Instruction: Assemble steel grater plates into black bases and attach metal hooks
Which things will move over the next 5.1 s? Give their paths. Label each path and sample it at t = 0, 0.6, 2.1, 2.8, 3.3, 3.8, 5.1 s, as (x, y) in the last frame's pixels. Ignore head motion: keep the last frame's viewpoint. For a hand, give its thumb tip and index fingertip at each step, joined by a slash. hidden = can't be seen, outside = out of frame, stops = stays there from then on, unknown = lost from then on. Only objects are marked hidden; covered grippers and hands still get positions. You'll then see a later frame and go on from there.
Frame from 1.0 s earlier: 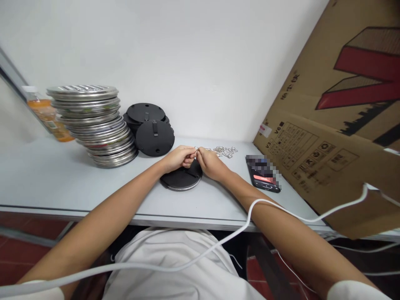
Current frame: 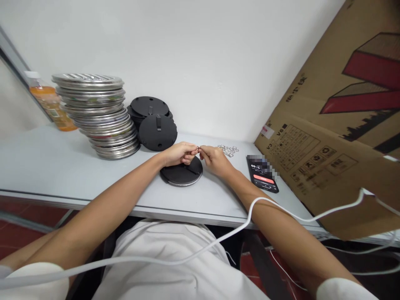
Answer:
small metal hook: (199, 148) (201, 144) (201, 150) (202, 149) (205, 151) stops
left hand: (199, 148)/(192, 153) (198, 148)/(192, 153) (199, 148)/(190, 157) (201, 151)/(203, 147) (203, 150)/(206, 150) (204, 155)/(211, 154) (203, 155)/(205, 155)
right hand: (200, 150)/(202, 160) (202, 148)/(204, 158) (200, 151)/(208, 161) (203, 156)/(212, 162) (204, 157)/(214, 160) (207, 162)/(216, 161) (203, 162)/(215, 161)

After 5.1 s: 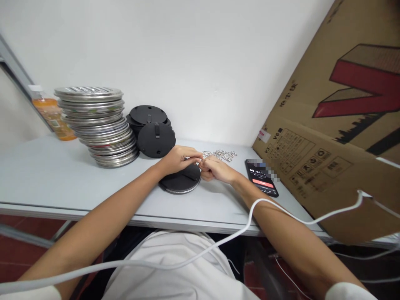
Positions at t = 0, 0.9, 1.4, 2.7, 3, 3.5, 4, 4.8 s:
small metal hook: (202, 159) (203, 158) (205, 157) (198, 156) (198, 153) (201, 154) (201, 153) (200, 151)
left hand: (200, 161)/(203, 162) (202, 160)/(204, 160) (200, 157)/(205, 157) (190, 154)/(197, 156) (191, 153)/(197, 155) (192, 155)/(197, 155) (192, 165)/(198, 159) (195, 152)/(196, 149)
right hand: (201, 168)/(213, 167) (204, 167)/(216, 168) (205, 164)/(217, 167) (202, 152)/(207, 162) (202, 149)/(201, 153) (207, 146)/(209, 147) (202, 153)/(202, 148) (202, 153)/(206, 152)

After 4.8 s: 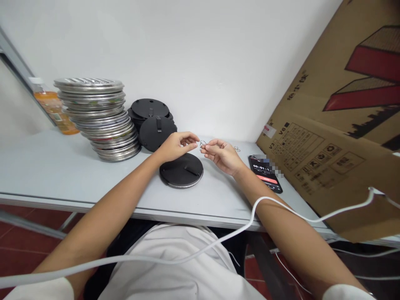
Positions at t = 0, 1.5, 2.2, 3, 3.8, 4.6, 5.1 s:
black round base with steel grater plate: (181, 171) (181, 171) (181, 171) (181, 172) (178, 170) (173, 172) (173, 173)
small metal hook: (203, 145) (197, 149) (197, 152) (199, 173) (195, 179) (189, 182) (189, 184)
left hand: (198, 146)/(199, 143) (195, 144)/(193, 148) (198, 153)/(197, 153) (193, 175)/(198, 172) (196, 185)/(195, 173) (189, 188)/(191, 174) (188, 188)/(189, 176)
right hand: (205, 148)/(210, 146) (199, 152)/(198, 157) (199, 156)/(198, 155) (205, 176)/(201, 173) (199, 179)/(195, 180) (196, 185)/(189, 186) (193, 185)/(189, 188)

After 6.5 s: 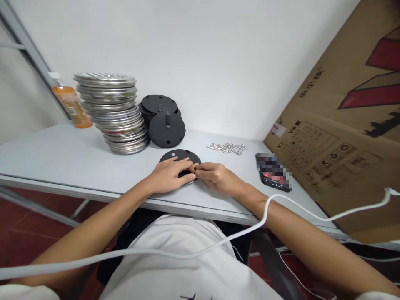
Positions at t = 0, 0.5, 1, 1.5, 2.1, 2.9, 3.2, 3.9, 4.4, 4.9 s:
black round base with steel grater plate: (180, 166) (181, 166) (179, 165) (179, 165) (179, 166) (178, 171) (169, 155) (174, 166) (175, 170) (185, 173)
small metal hook: hidden hidden (195, 174) (199, 175) (199, 181) (199, 181) (170, 143) hidden hidden hidden
left hand: (194, 176)/(194, 174) (193, 176)/(194, 175) (192, 175)/(192, 173) (193, 176)/(194, 172) (192, 179)/(195, 172) (176, 192)/(182, 167) (160, 166)/(160, 155) (164, 166)/(161, 148) (167, 174)/(168, 151) (173, 193)/(176, 161)
right hand: (199, 177)/(192, 180) (200, 178)/(194, 179) (203, 172)/(197, 173) (205, 176)/(204, 177) (210, 176)/(223, 180) (206, 169)/(220, 176) (207, 169)/(221, 177) (205, 174)/(211, 179) (194, 184)/(189, 160) (207, 165)/(203, 151)

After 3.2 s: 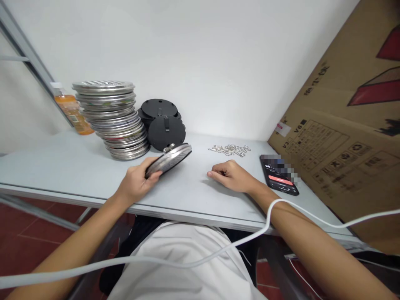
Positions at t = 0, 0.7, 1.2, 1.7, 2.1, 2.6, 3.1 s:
black round base with steel grater plate: (169, 160) (175, 171) (175, 175) (186, 177) (186, 173) (170, 183) (95, 178)
left hand: (160, 171)/(160, 160) (165, 171)/(161, 152) (167, 179)/(168, 155) (174, 198)/(177, 165) (176, 186)/(173, 171) (165, 206)/(174, 177) (98, 194)/(98, 171)
right hand: (208, 173)/(223, 181) (207, 178)/(214, 183) (196, 189)/(190, 164) (208, 169)/(204, 154) (204, 190)/(200, 157) (209, 173)/(204, 161) (209, 173)/(204, 165)

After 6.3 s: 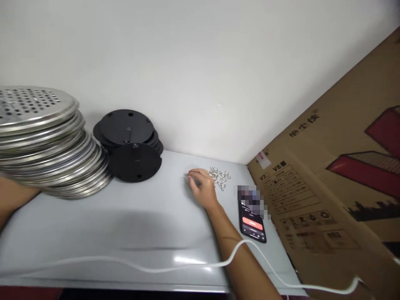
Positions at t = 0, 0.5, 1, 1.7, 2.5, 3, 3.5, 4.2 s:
black round base with steel grater plate: hidden (7, 180) (5, 185) (1, 192) (4, 189) (8, 184) (15, 183) (150, 225)
right hand: (190, 179)/(185, 178) (197, 180)/(195, 177) (193, 181)/(190, 180) (176, 199)/(171, 200) (178, 198)/(172, 199) (179, 197)/(173, 199) (180, 197)/(174, 199) (198, 187)/(193, 182)

